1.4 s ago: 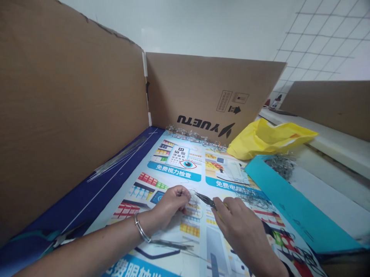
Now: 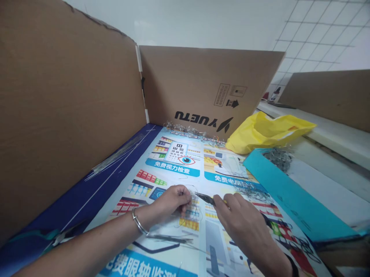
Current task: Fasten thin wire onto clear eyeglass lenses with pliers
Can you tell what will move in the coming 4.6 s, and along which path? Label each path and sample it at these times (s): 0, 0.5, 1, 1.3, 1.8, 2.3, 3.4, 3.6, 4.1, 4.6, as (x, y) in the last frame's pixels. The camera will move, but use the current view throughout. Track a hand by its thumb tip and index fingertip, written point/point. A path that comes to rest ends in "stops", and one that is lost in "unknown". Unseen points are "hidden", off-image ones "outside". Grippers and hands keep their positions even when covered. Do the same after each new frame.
yellow-handled needle-nose pliers: (212, 201) (210, 204) (211, 205) (211, 206) (210, 206) (213, 203) (215, 205) (214, 205) (209, 208) (208, 207)
left hand: (194, 197)/(189, 200) (192, 198)/(189, 196) (192, 200)/(190, 197) (192, 199)/(190, 197) (191, 200)/(190, 198) (190, 203)/(193, 203) (194, 197)/(189, 202) stops
right hand: (224, 205)/(217, 200) (226, 209)/(217, 202) (226, 210)/(216, 202) (226, 212)/(215, 202) (225, 211)/(215, 204) (223, 207)/(219, 206) (222, 209)/(217, 204) (220, 208)/(217, 204) (216, 211)/(211, 204) (219, 212)/(211, 204)

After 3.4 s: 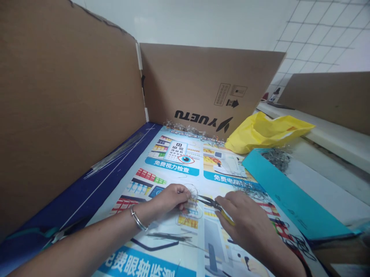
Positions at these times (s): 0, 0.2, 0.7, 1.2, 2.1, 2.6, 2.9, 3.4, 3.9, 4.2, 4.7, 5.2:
yellow-handled needle-nose pliers: (214, 204) (213, 203) (209, 207) (208, 206) (207, 210) (207, 211) (207, 211) stops
left hand: (193, 195)/(188, 200) (193, 198)/(189, 203) (194, 197)/(190, 203) (194, 198)/(189, 204) (189, 204)/(189, 206) (190, 204)/(190, 205) (191, 202)/(189, 205) (191, 204)/(190, 205) (190, 204)/(188, 207) (190, 204)/(188, 206) (191, 202)/(190, 205) (186, 207)/(189, 207)
right hand: (221, 208)/(216, 202) (219, 207)/(216, 203) (215, 210)/(210, 203) (218, 211)/(211, 203) (215, 215)/(214, 215) (212, 216)/(212, 216) (210, 218)/(210, 217) (210, 219)/(207, 215) (214, 217)/(212, 218) (215, 217)/(211, 218) (213, 217)/(212, 219) (215, 216)/(211, 216)

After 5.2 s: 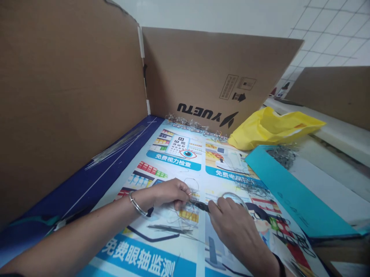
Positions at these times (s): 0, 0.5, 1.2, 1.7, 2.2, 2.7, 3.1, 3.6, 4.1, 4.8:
yellow-handled needle-nose pliers: (206, 208) (205, 208) (204, 212) (203, 213) (203, 212) (209, 205) (209, 204) (215, 199) (213, 199) (209, 202)
left hand: (188, 202)/(190, 202) (187, 202)/(189, 203) (186, 202)/(184, 207) (185, 203)/(184, 209) (186, 203)/(184, 209) (192, 192)/(192, 197) (192, 192)/(193, 197) (188, 183)/(184, 187) (187, 188)/(185, 190) (188, 190)/(187, 193)
right hand: (216, 211)/(212, 211) (215, 211)/(211, 209) (216, 215)/(211, 216) (214, 217)/(210, 219) (213, 217)/(210, 219) (212, 207)/(213, 205) (218, 206)/(213, 200) (219, 202)/(219, 199) (223, 206)/(215, 194) (220, 207)/(211, 196)

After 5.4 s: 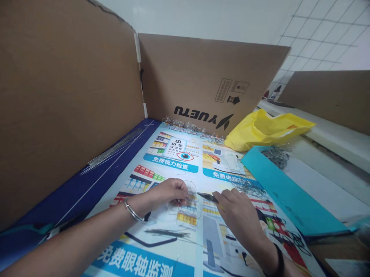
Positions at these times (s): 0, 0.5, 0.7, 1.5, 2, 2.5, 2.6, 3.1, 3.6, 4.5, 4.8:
yellow-handled needle-nose pliers: (213, 199) (208, 205) (207, 205) (209, 203) (209, 204) (209, 208) (209, 209) (208, 210) (209, 208) (208, 210) (208, 211)
looped thin wire eyeglass piece: (188, 196) (187, 196) (187, 197) (190, 198) (189, 201) stops
left hand: (191, 196)/(186, 196) (186, 192)/(184, 192) (186, 191)/(183, 192) (190, 193)/(186, 195) (191, 207)/(188, 197) (194, 208)/(194, 206) (194, 208)/(194, 206) (188, 208)/(189, 205) (188, 209)/(190, 204) (186, 206)/(189, 203) (188, 203)/(190, 202)
right hand: (219, 201)/(214, 197) (217, 208)/(210, 198) (216, 210)/(210, 202) (217, 205)/(211, 198) (217, 206)/(211, 201) (214, 212)/(210, 206) (214, 214)/(210, 208) (214, 215)/(209, 209) (214, 212)/(209, 207) (213, 216)/(208, 210) (211, 219)/(211, 219)

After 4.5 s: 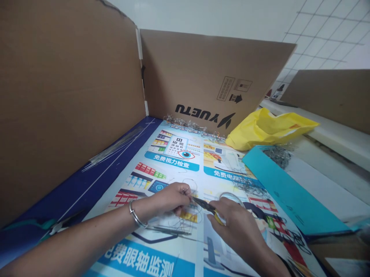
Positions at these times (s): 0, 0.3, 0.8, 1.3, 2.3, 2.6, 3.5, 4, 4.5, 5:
yellow-handled needle-nose pliers: (209, 208) (209, 209) (206, 208) (205, 209) (206, 211) (206, 212) (206, 214) (206, 219) stops
right hand: (214, 214)/(209, 208) (212, 217)/(212, 217) (206, 214)/(211, 219) (206, 214)/(209, 220) (211, 216)/(210, 220) (212, 217)/(209, 219) (211, 219)/(209, 221) (214, 225)/(212, 227) stops

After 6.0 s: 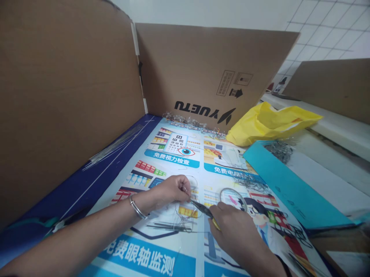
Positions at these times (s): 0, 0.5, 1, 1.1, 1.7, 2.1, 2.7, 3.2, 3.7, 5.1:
yellow-handled needle-nose pliers: (208, 212) (207, 210) (208, 210) (207, 210) (206, 211) (205, 213) (207, 212) (207, 215) (206, 216) (205, 220)
left hand: (191, 202)/(189, 193) (186, 202)/(189, 192) (186, 203)/(191, 196) (186, 204)/(190, 197) (186, 204)/(190, 198) (185, 205)/(189, 199) (189, 204)/(189, 194) (188, 207)/(189, 196) stops
right hand: (216, 218)/(213, 219) (214, 215)/(211, 215) (215, 215)/(212, 215) (215, 215)/(212, 215) (216, 215)/(212, 217) (215, 218)/(212, 219) (213, 218)/(211, 216) (211, 222)/(210, 222) (211, 222)/(210, 221) (211, 224)/(210, 227)

